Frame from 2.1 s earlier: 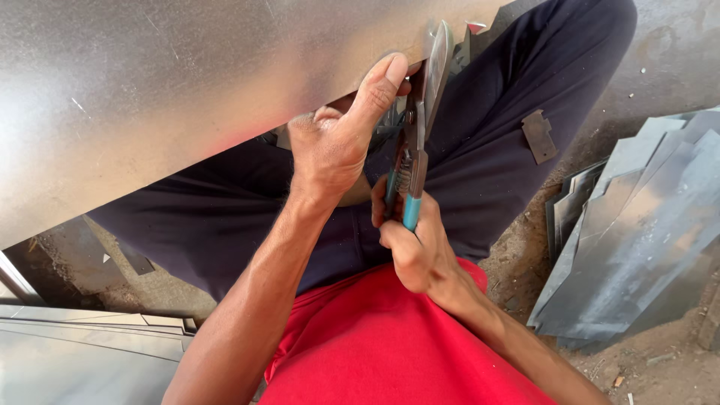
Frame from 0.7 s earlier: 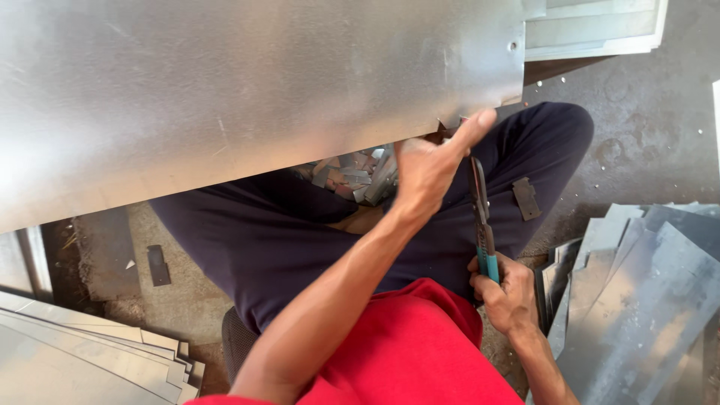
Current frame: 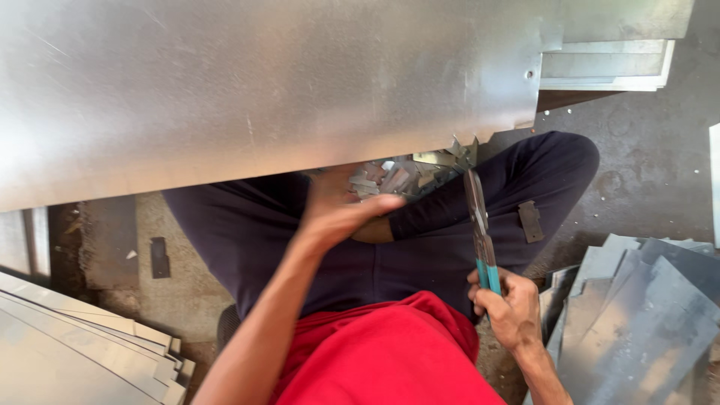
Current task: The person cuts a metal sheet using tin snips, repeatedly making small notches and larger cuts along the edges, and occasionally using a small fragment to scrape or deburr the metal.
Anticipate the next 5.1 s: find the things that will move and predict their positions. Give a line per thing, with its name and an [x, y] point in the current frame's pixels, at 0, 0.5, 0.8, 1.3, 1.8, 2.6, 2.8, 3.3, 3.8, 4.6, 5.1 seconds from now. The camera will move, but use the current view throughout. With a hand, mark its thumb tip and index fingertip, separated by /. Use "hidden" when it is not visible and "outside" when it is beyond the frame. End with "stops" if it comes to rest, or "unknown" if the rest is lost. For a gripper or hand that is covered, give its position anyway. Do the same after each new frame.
tin snips with teal handles: [478, 219] [425, 239] [402, 211] [424, 199] [393, 196] [415, 208] [421, 214] [352, 267] [312, 257] [374, 218] [380, 199]
large metal sheet: [259, 84] [276, 113] [261, 141] [261, 138] [236, 146] [232, 142] [239, 139] [180, 231] [183, 260] [215, 216] [185, 194]
left hand: [394, 199]/[375, 153] [315, 159]/[326, 157] [314, 173]/[340, 169] [336, 166]/[347, 155] [371, 153]/[377, 147] [297, 207]/[284, 177] outside/[40, 259] [242, 228]/[241, 216] [223, 270]/[229, 251] [340, 196]/[350, 182] [296, 165]/[318, 158]
right hand: [481, 290]/[470, 280] [455, 295]/[441, 281] [449, 268]/[428, 245] [458, 258]/[444, 238] [376, 245]/[372, 253] [430, 258]/[426, 255] [438, 266]/[431, 259] [409, 287]/[390, 279] [388, 264]/[366, 254] [390, 291]/[378, 279] [443, 235]/[450, 227]

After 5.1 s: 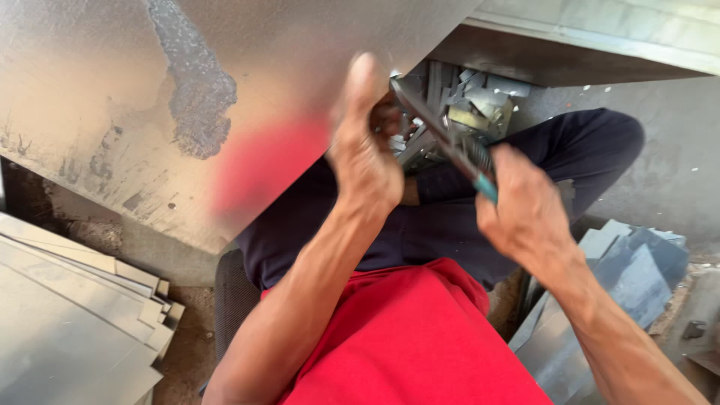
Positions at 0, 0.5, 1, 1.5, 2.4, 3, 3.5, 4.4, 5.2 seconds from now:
tin snips with teal handles: [448, 141] [443, 244] [436, 254] [436, 254] [436, 254] [436, 254] [438, 241] [491, 220] [436, 246]
large metal sheet: [214, 90] [195, 64] [176, 48] [315, 12] outside outside [399, 2] [444, 36] [350, 21]
small dark metal fragment: [566, 194] [566, 194] [527, 197] [503, 197] hidden hidden [471, 175] stops
left hand: [361, 80]/[375, 80] [409, 107]/[389, 76] [104, 162]/[84, 137] [419, 149]/[420, 169] [418, 124]/[418, 138] [433, 115]/[427, 123] [412, 99]/[403, 110] [535, 122]/[527, 129] [366, 111]/[359, 87]
right hand: [490, 194]/[500, 186] [483, 298]/[495, 274] [512, 199]/[540, 196] [526, 206]/[548, 182] [553, 133]/[548, 126] [473, 191]/[465, 179] [484, 293]/[485, 266] [488, 279]/[464, 242] [451, 280]/[439, 275]

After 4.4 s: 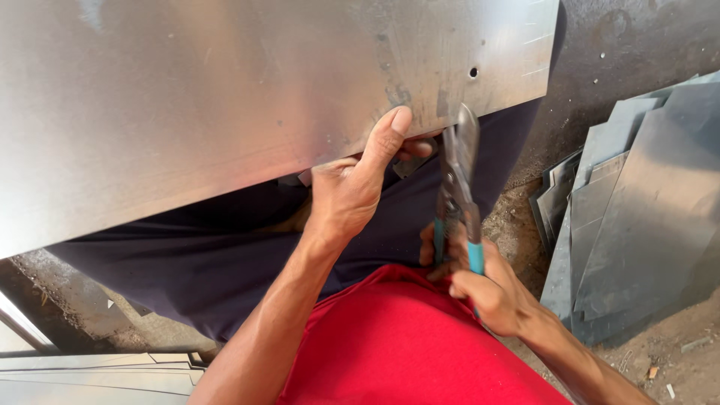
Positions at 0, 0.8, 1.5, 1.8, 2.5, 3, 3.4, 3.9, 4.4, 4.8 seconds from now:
tin snips with teal handles: [459, 194] [413, 246] [305, 237] [321, 217] [277, 233] [318, 234] [338, 206] [192, 203] [235, 169] [379, 145]
large metal sheet: [248, 90] [74, 208] [75, 233] [80, 232] [66, 229] [36, 250] [55, 221] outside outside [59, 43]
left hand: [401, 118]/[412, 114] [156, 270]/[160, 228] [164, 314]/[176, 297] [167, 310]/[182, 298] [193, 300]/[207, 296] [122, 309]/[103, 313] [171, 281]/[206, 287] [39, 346]/[25, 311] outside/[37, 281] [287, 75]/[295, 64]
right hand: [458, 280]/[428, 242] [436, 281]/[424, 279] [357, 296]/[323, 258] [359, 261]/[356, 257] [317, 266]/[323, 258] [372, 274]/[371, 268] [377, 232]/[371, 231] [266, 199]/[245, 195] [319, 167]/[299, 164] [388, 244]/[357, 205]

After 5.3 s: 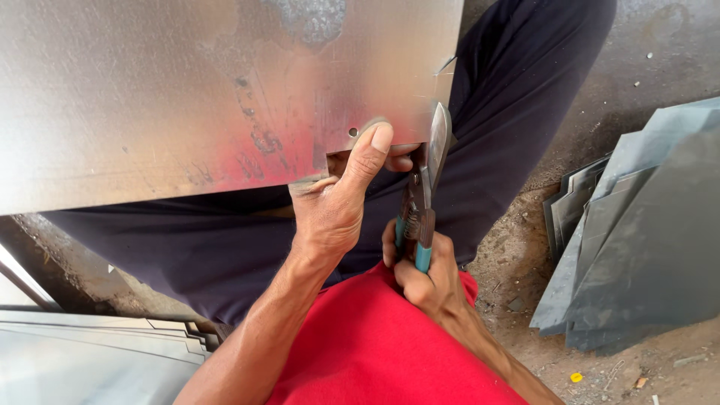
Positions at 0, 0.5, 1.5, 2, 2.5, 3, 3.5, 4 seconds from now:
tin snips with teal handles: [425, 189] [425, 184] [391, 171] [425, 233] [383, 229] stops
large metal sheet: [225, 90] [196, 122] [121, 180] outside outside outside outside outside
left hand: [379, 137]/[388, 123] [374, 164]/[378, 159] [217, 232]/[208, 223] [176, 266]/[152, 224] [256, 390]/[250, 358] outside [146, 129]/[180, 158] [89, 128]/[123, 162]
right hand: [409, 271]/[390, 250] [388, 259]/[376, 255] [408, 250]/[407, 241] [450, 282]/[462, 255] [271, 298]/[256, 261] [160, 236]/[164, 261] unknown

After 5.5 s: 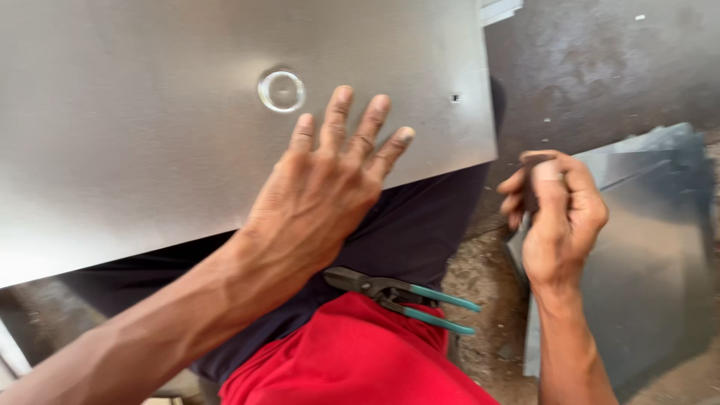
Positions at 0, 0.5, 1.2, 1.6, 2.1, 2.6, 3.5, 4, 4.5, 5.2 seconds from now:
tin snips with teal handles: [388, 292] [388, 292] [427, 268] [419, 258] [365, 252] [424, 218] [425, 225] [418, 222] [433, 198] [464, 212]
large metal sheet: [236, 113] [230, 132] [327, 142] [207, 230] [172, 271] [196, 199] [251, 177] [241, 194] [233, 186] [197, 130]
small dark metal fragment: [531, 182] [422, 189] [451, 182] stops
left hand: [340, 183]/[402, 131] [350, 200]/[405, 144] [363, 202]/[369, 193] [243, 316]/[237, 286] [227, 340]/[249, 322] [293, 237]/[308, 226] [359, 201]/[364, 190] [356, 221]/[362, 214] [370, 230]/[369, 217] [453, 127]/[449, 121]
right hand: [543, 171]/[529, 154] [435, 204]/[443, 193] [452, 296]/[459, 284] [465, 304]/[432, 280] [416, 287]/[396, 272] [436, 306]/[408, 274] [402, 296]/[386, 278] [384, 280]/[375, 270] [435, 258]/[430, 248] [466, 275]/[459, 270]

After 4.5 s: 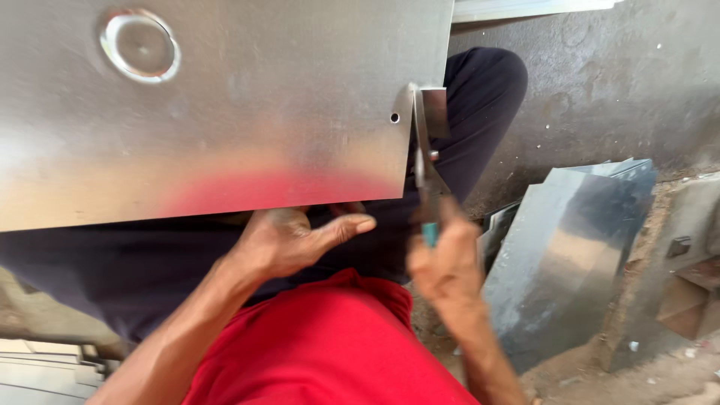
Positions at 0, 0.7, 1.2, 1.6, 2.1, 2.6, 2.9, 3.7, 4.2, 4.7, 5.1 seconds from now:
tin snips with teal handles: [426, 180] [448, 203] [458, 189] [431, 167] [440, 180] [340, 211] [297, 205] [317, 213] [408, 221] [412, 220] [400, 187]
large metal sheet: [214, 101] [171, 9] outside outside outside [97, 99] [83, 112] [108, 120] [34, 32] outside outside
left hand: [368, 199]/[368, 184] [484, 109]/[478, 101] [437, 104]/[437, 92] [474, 104]/[471, 90] [440, 94]/[435, 85] [169, 216]/[149, 172] [145, 221]/[131, 180] [138, 237]/[135, 203] [237, 108]/[279, 101] [372, 70]/[413, 67] [380, 88]/[395, 77]
right hand: [418, 244]/[413, 231] [437, 265]/[429, 258] [427, 272]/[403, 221] [399, 239]/[385, 223] [396, 259]/[379, 234] [402, 266]/[360, 228] [378, 246]/[353, 223] [378, 247]/[373, 236] [398, 291]/[391, 285] [400, 292]/[387, 285] [382, 274]/[361, 240]

